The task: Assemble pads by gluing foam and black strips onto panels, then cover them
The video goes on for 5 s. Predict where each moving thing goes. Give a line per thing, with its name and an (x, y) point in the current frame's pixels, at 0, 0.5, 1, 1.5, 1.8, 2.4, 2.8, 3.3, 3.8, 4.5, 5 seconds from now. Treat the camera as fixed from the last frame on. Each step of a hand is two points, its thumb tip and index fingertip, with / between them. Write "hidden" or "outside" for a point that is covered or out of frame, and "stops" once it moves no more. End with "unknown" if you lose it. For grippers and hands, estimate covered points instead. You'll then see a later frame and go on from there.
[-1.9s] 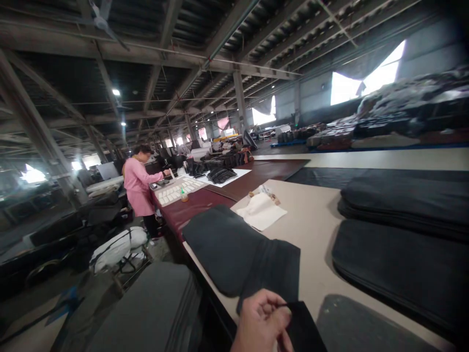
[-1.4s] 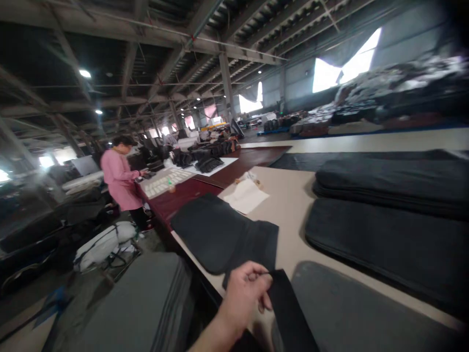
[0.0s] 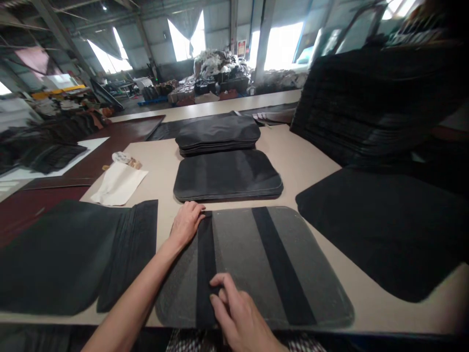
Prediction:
black fabric strip: (207, 266) (195, 274) (194, 274) (195, 273) (198, 272) (207, 281) (222, 267) stops
black cover sheet with printed lettering: (386, 224) (386, 224) (386, 224) (386, 224) (386, 224) (386, 224) (381, 216) (395, 218) (372, 232) (368, 239) (350, 233)
left hand: (203, 215)/(205, 212) (200, 225)/(204, 214) (204, 228)/(205, 220) (204, 228)/(205, 218) (206, 229)/(206, 219) (205, 232)/(206, 220) (225, 225)/(226, 208) (354, 268)/(341, 254) (351, 255)/(331, 243) (335, 255)/(322, 247) (323, 261)/(313, 254)
right hand: (215, 296)/(209, 289) (206, 301)/(208, 297) (204, 307)/(202, 309) (205, 310)/(203, 311) (206, 309)/(203, 307) outside (387, 274)/(379, 265) (435, 283)/(406, 282) (459, 312)/(437, 298) (439, 335)/(408, 318) (384, 265)/(388, 249)

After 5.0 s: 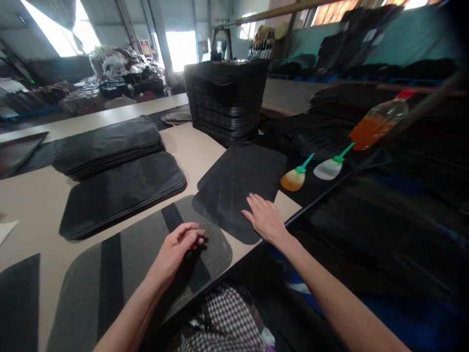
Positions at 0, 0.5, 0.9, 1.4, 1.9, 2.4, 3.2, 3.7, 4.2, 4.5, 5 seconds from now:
black cover sheet with printed lettering: (236, 196) (240, 184) (244, 178) (243, 175) (245, 172) (245, 173) (233, 209) (209, 220) (153, 257) (154, 254) (156, 253)
left hand: (197, 230)/(200, 227) (197, 234)/(201, 231) (193, 236)/(198, 234) (200, 236)/(204, 234) (207, 229)/(211, 228) (226, 206)/(221, 198) (213, 227)/(211, 215) (127, 255)/(130, 241) (10, 340)/(26, 308) (49, 317)/(54, 297) (73, 308)/(69, 287)
right hand: (245, 210)/(248, 198) (242, 187)/(246, 180) (244, 182)/(246, 175) (239, 208)/(239, 212) (246, 191)/(248, 196) (236, 209)/(232, 211) (251, 170)/(256, 168) unknown

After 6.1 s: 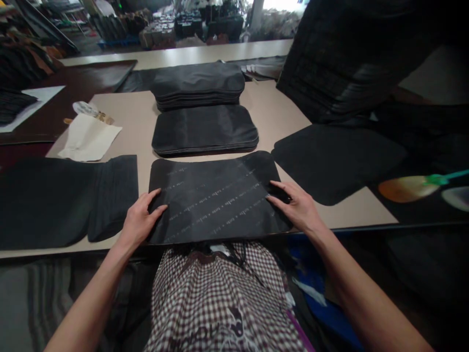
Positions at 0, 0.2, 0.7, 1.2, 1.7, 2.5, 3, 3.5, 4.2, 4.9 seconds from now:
left hand: (166, 205)/(162, 190) (165, 204)/(162, 190) (165, 205)/(162, 190) (164, 206)/(163, 190) (163, 206)/(164, 192) (173, 191)/(171, 173) (184, 184)/(184, 166) stops
right hand: (271, 196)/(270, 182) (270, 196)/(269, 182) (269, 197)/(267, 184) (267, 199)/(266, 184) (268, 199)/(268, 184) (282, 187)/(272, 182) (243, 177)/(246, 159) (276, 160)/(271, 157) (263, 161)/(268, 162) (265, 161)/(265, 159)

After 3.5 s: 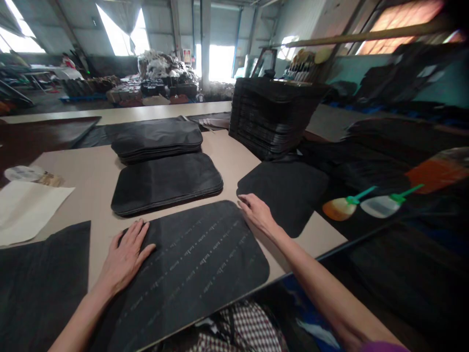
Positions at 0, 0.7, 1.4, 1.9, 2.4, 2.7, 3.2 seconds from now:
black cover sheet with printed lettering: (188, 265) (186, 263) (191, 261) (193, 257) (190, 258) (187, 264) (194, 264)
left hand: (151, 246)/(149, 224) (151, 245)/(149, 224) (151, 245)/(150, 224) (150, 245)/(149, 224) (150, 245)/(148, 224) (148, 247)/(147, 225) (168, 278)/(159, 246)
right hand: (241, 202)/(237, 198) (231, 203)/(235, 202) (232, 202)/(232, 201) (228, 202)/(234, 203) (233, 201)/(230, 193) (220, 230)/(221, 210) (232, 247)/(232, 221)

